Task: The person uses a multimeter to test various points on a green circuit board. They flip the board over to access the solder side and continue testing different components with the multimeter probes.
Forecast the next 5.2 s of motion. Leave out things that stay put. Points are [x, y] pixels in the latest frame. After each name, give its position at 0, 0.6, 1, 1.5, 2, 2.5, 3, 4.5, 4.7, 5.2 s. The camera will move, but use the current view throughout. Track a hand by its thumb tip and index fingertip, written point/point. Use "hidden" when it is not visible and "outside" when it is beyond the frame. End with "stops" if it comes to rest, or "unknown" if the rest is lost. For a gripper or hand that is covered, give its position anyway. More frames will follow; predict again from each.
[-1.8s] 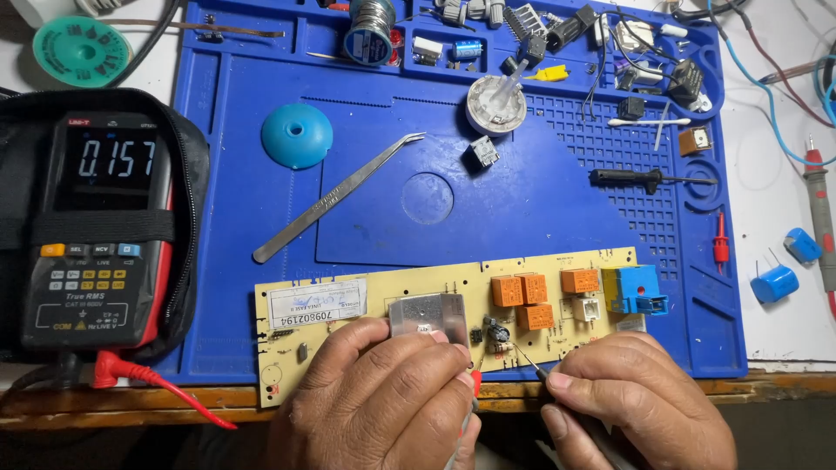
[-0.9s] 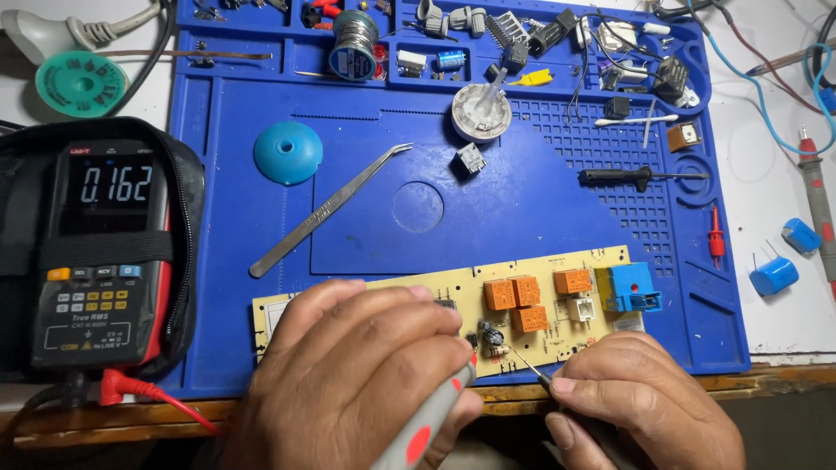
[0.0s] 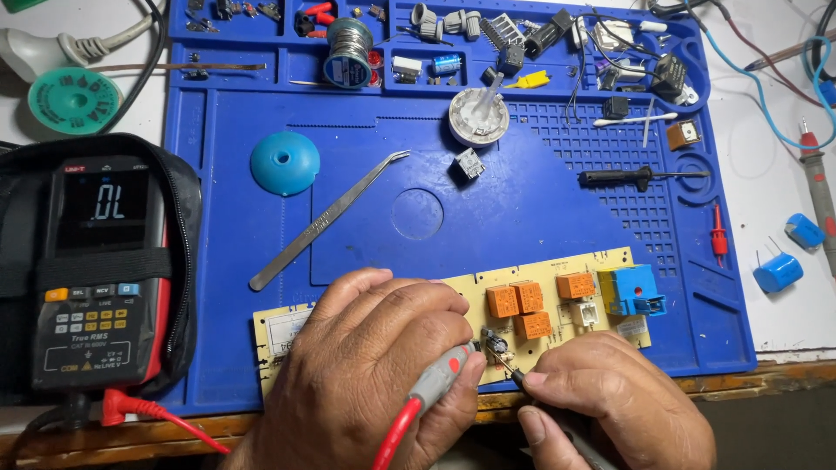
red and grey multimeter probe: [440, 375] [445, 376] [448, 383] [452, 396] [457, 373] [460, 359] [443, 384] [504, 396] [507, 398] [475, 399]
black and grey multimeter probe: [564, 424] [558, 420] [560, 424] [561, 426] [563, 426] [567, 427] [582, 425] hidden hidden [592, 433]
left hand: [477, 358]/[465, 341] [477, 360]/[466, 340] [481, 359]/[469, 342] [490, 360]/[471, 341] [489, 358]/[476, 342] [489, 356]/[476, 331] [489, 369]/[471, 343] [493, 381]/[448, 374] [491, 376]/[458, 375] [478, 377]/[478, 345]
right hand: [517, 400]/[526, 386] [509, 392]/[518, 387] [507, 394]/[519, 384] [505, 398]/[516, 384] [505, 396]/[517, 383] [504, 393]/[516, 383] [514, 388]/[517, 376] [532, 366]/[538, 375] [526, 393]/[566, 392] [522, 394]/[521, 374]

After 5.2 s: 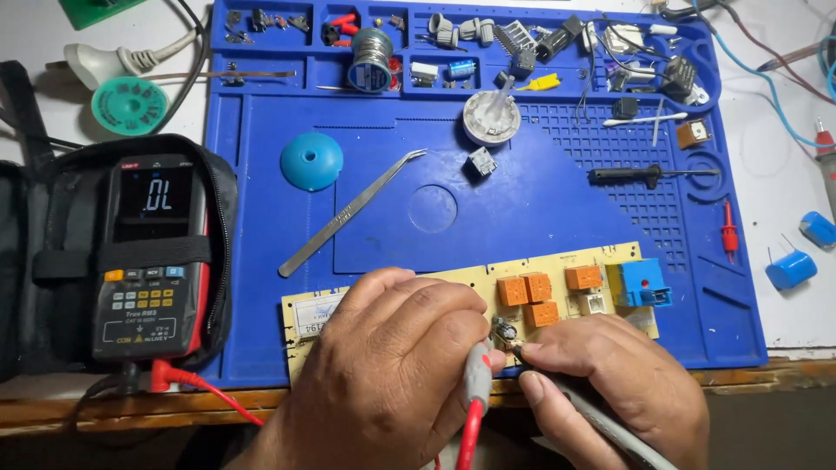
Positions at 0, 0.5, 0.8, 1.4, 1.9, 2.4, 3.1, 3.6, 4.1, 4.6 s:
long green and tan circuit board: [470, 319] [470, 319] [470, 319] [470, 319] [470, 319] [470, 321] [503, 290] [480, 319] stops
red and grey multimeter probe: [479, 372] [484, 375] [481, 375] [487, 378] [453, 425] [303, 409] [251, 377] [292, 338] stops
black and grey multimeter probe: [590, 411] [591, 412] [590, 410] [590, 410] [619, 424] [712, 395] [792, 363] [752, 340] [605, 373] [597, 389]
left hand: [482, 352]/[483, 326] [493, 353]/[485, 336] [489, 356]/[483, 332] [495, 353]/[483, 334] [491, 371]/[486, 343] [356, 403]/[334, 401] [285, 298]/[283, 290] [316, 289]/[314, 270] [323, 274]/[311, 266] [317, 277]/[309, 259]
right hand: [525, 375]/[525, 357] [524, 376]/[523, 357] [523, 373]/[523, 355] [524, 374]/[520, 354] [549, 390]/[552, 362] [636, 352]/[670, 303] [718, 262]/[729, 259] [678, 265]/[690, 246] [561, 346]/[578, 314] [537, 358]/[546, 347]

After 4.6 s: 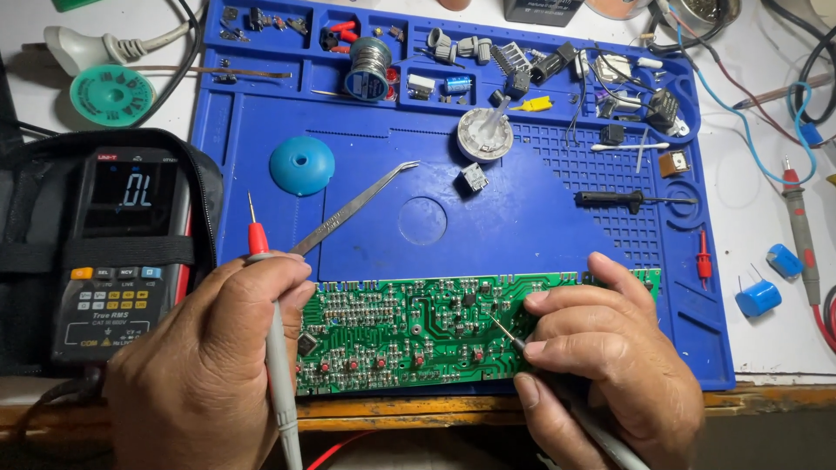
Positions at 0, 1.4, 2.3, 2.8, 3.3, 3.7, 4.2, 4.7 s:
red and grey multimeter probe: [276, 346] [263, 339] [404, 397] [400, 393] [425, 420] [413, 421] stops
left hand: [302, 281]/[295, 262] [286, 287]/[284, 240] [436, 395]/[430, 342] [433, 386]/[426, 335] [478, 440]/[453, 367] [459, 409]/[441, 369] [456, 412]/[439, 368] [453, 405]/[439, 369]

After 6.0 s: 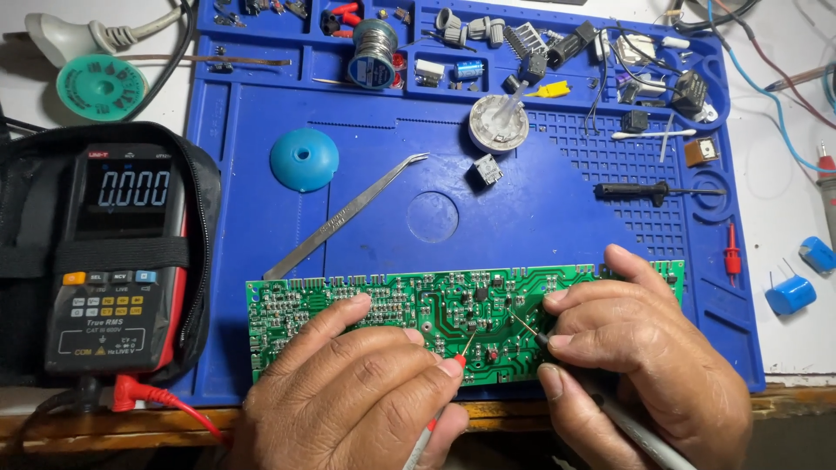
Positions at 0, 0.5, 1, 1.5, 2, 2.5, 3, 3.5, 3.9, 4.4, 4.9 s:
long green and tan circuit board: [468, 329] [468, 329] [517, 402] [493, 433] [496, 398] [469, 346] stops
red and grey multimeter probe: [428, 427] [429, 436] [322, 429] [310, 429] [295, 428] [307, 337] [298, 337] [274, 351] [363, 420] [370, 407] [363, 405]
black and grey multimeter probe: [611, 407] [612, 413] [617, 451] [641, 469] outside [576, 442] [565, 432] stops
left hand: [463, 398]/[453, 374] [476, 430]/[456, 379] [323, 444]/[309, 393] outside/[309, 467] [372, 420]/[335, 323] [390, 313]/[374, 254] [390, 309]/[368, 252] [371, 319]/[360, 249] [468, 421]/[435, 342] [454, 430]/[442, 347] [453, 425]/[447, 344]
right hand: [546, 366]/[557, 359] [548, 375]/[561, 360] outside outside [609, 444]/[626, 424] [519, 401]/[534, 395] [507, 390]/[524, 397] stops

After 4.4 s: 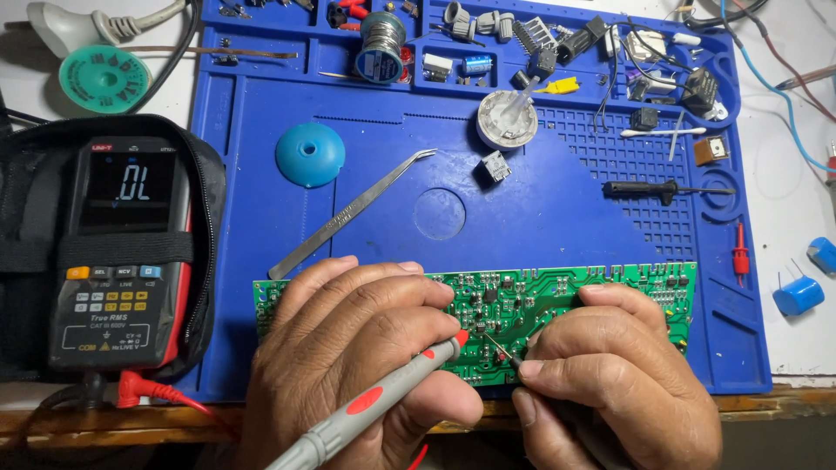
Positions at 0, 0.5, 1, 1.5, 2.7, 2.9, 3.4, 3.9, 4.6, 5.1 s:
black and grey multimeter probe: [571, 422] [573, 422] [577, 425] [532, 360] [583, 429] [583, 429] [558, 401] [558, 396] [585, 428] [551, 394]
left hand: [465, 417]/[450, 337] [464, 412]/[454, 334] [463, 403]/[453, 337] [412, 431]/[417, 351] [463, 417]/[455, 340] [463, 417]/[457, 343] [462, 435]/[442, 352] [461, 428]/[442, 349] [467, 410]/[458, 340] [449, 427]/[427, 359]
right hand: [516, 379]/[533, 386] [516, 380]/[532, 385] [514, 377]/[531, 387] [524, 372]/[528, 353] [518, 382]/[531, 389] [518, 382]/[530, 388] [516, 374]/[531, 375] [520, 367]/[531, 369] [519, 381]/[531, 386] [514, 371]/[528, 372]

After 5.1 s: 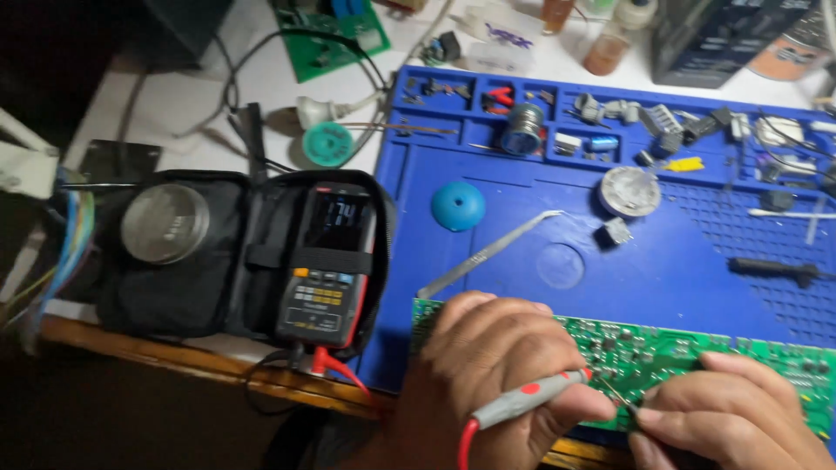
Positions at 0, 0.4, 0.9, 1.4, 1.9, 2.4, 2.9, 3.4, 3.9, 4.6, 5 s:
black and grey multimeter probe: [664, 446] [669, 440] outside outside outside [671, 445] [685, 459] outside outside [674, 445] [680, 452]
left hand: [605, 411]/[567, 373] [606, 397]/[570, 372] [616, 413]/[585, 373] [615, 420]/[585, 373] [619, 419]/[591, 375] [619, 403]/[572, 377] [618, 409]/[579, 371] [618, 426]/[590, 376] [621, 424]/[592, 378] [619, 417]/[575, 380] [621, 413]/[576, 379]
right hand: [624, 417]/[639, 421] [628, 413]/[644, 418] [631, 421]/[649, 435] [635, 426]/[649, 434] [635, 429]/[649, 439] [630, 411]/[642, 423] [630, 419]/[646, 426] [639, 426]/[651, 438] [638, 427]/[650, 439] [631, 413]/[650, 418] [633, 419]/[649, 423]

